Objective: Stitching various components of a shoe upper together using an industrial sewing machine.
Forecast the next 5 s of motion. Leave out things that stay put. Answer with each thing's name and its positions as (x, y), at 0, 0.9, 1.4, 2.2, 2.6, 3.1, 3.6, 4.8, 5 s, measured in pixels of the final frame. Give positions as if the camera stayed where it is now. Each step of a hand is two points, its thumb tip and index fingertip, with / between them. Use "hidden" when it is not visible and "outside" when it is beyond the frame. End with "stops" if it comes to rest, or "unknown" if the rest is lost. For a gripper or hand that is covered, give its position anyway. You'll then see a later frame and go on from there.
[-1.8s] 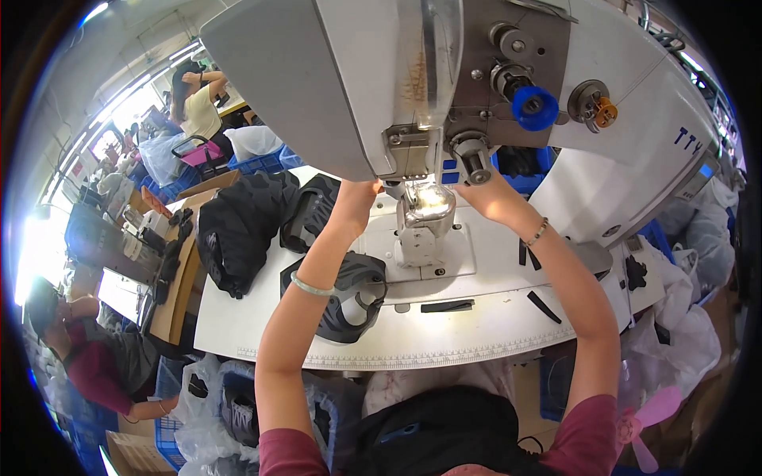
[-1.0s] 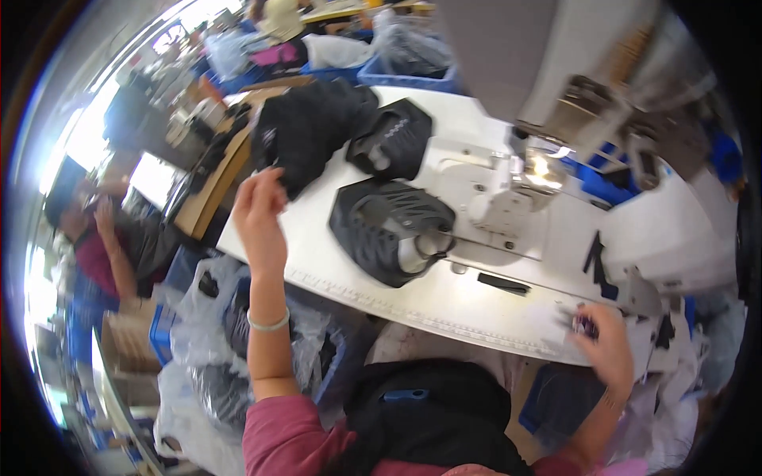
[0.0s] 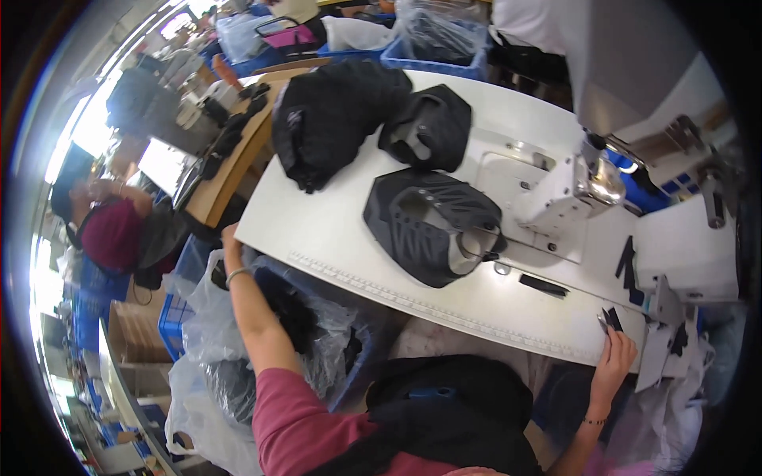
thread snips: (606, 327) (625, 339) stops
black and gray shoe upper: (433, 226) (475, 208) (516, 211) (526, 207) (528, 210) (526, 215) (526, 217) (521, 206) (518, 204)
left hand: (243, 221)/(245, 227) (510, 217)/(503, 228) (557, 185)/(548, 183) (570, 177)/(569, 179) (570, 179)/(566, 167) (570, 181)/(571, 170) (570, 179)/(574, 172) (564, 153)/(568, 149) (562, 156)/(565, 154)
right hand: (609, 340)/(613, 331) (526, 279)/(508, 255) (578, 223)/(560, 237) (573, 219)/(571, 223) (579, 222)/(583, 204) (575, 228)/(581, 212) (578, 224)/(582, 209) (566, 228)/(591, 215) (568, 227)/(591, 215)

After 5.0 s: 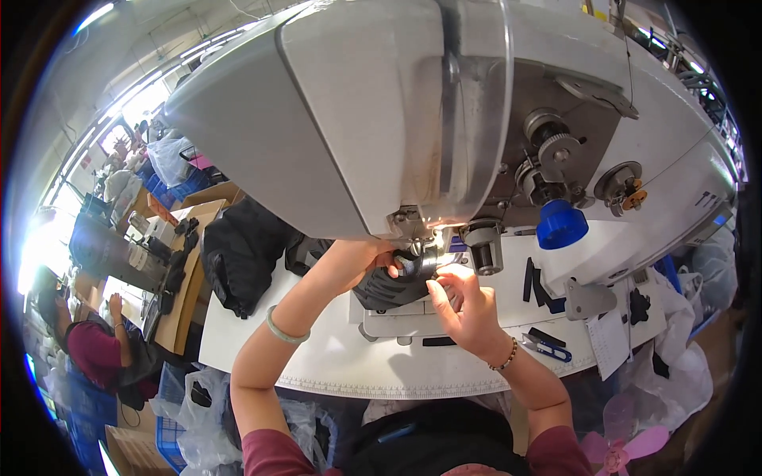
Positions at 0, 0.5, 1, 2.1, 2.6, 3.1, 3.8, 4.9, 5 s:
black and gray shoe upper: (394, 283) (338, 336) (310, 331) (310, 325) (308, 322) (318, 329) (313, 355) hidden hidden
black and gray shoe upper: (305, 252) (305, 252) (305, 252) (305, 252) (305, 252) (305, 252) (305, 252) (313, 234) (320, 235)
left hand: (402, 237)/(406, 233) (334, 347)/(339, 318) (306, 332)/(301, 286) (314, 318)/(320, 294) (314, 313)/(314, 288) (317, 322)/(320, 295) (264, 345)/(280, 343) (343, 247)/(321, 241) (344, 241)/(320, 235)
right hand: (431, 290)/(444, 273) (380, 317)/(353, 278) (337, 331)/(333, 304) (336, 318)/(342, 313) (345, 322)/(333, 314) (358, 353)/(349, 349) (327, 406)/(317, 402) (327, 370)/(325, 362) (358, 369)/(351, 359)

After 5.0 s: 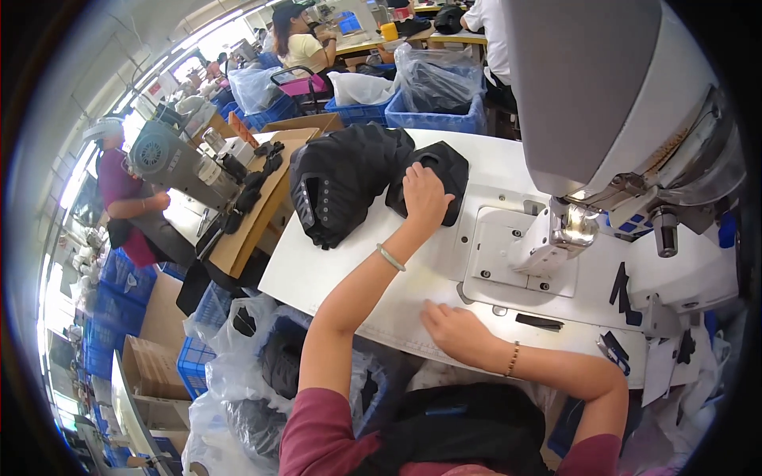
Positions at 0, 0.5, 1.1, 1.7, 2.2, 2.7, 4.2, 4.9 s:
black and gray shoe upper: (433, 181) (425, 152) (414, 169) (484, 266) (562, 252) (564, 245) (561, 258) (561, 258)
short black fabric strip: hidden hidden hidden hidden hidden hidden (532, 312) (562, 328)
left hand: (450, 194)/(427, 183) (423, 144)/(425, 152) (396, 189)/(401, 183) (474, 227)/(475, 233) (539, 208)/(535, 217) (535, 216)/(534, 227) (517, 312)/(525, 304) (550, 321)/(568, 306)
right hand: (439, 331)/(435, 318) (461, 301)/(455, 283) (442, 194)/(439, 198) (498, 274)/(490, 284) (559, 252)/(547, 258) (551, 260)/(542, 264) (544, 320)/(546, 314) (563, 328)/(562, 323)

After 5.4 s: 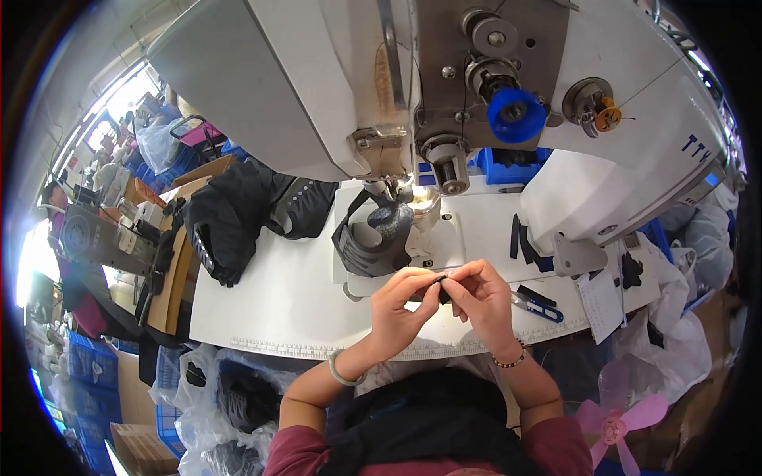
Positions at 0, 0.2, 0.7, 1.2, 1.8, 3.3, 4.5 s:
black and gray shoe upper: (373, 238) (373, 238) (373, 238) (373, 238) (374, 242) (366, 235) (318, 289)
short black fabric strip: (442, 289) (436, 284) (430, 278) (409, 248) (386, 213) hidden hidden
left hand: (437, 288)/(442, 273) (433, 286)/(438, 272) (422, 277)/(423, 275) (377, 237)/(378, 234) (378, 210)/(384, 216) (383, 206)/(391, 204) (323, 295)/(330, 276)
right hand: (449, 282)/(453, 279) (443, 279)/(450, 275) (439, 289)/(438, 259) (420, 272)/(438, 241) (405, 236)/(425, 240) (398, 247)/(405, 227) (351, 297)/(340, 239)

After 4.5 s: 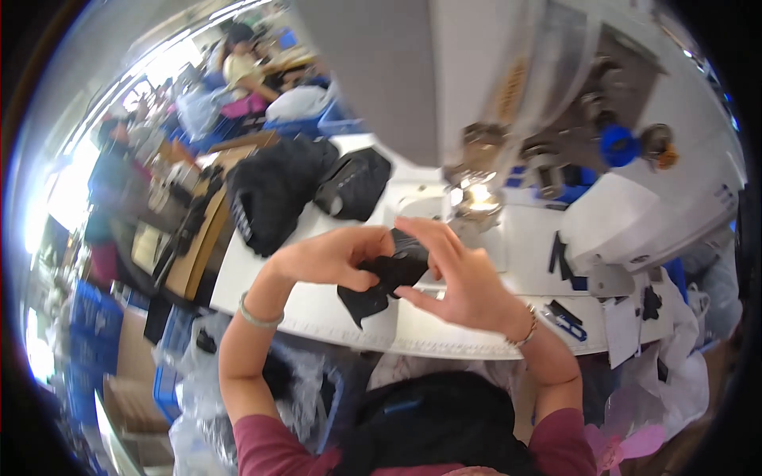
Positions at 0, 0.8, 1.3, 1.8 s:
black and gray shoe upper: (386, 274) (332, 269) (338, 269) (292, 273)
left hand: (373, 282)/(383, 265) (353, 258)/(352, 229) (365, 284)/(360, 259) (276, 271)/(285, 261)
right hand: (407, 287)/(407, 228) (393, 287)/(390, 276) (388, 291)/(392, 276) (342, 349)/(327, 342)

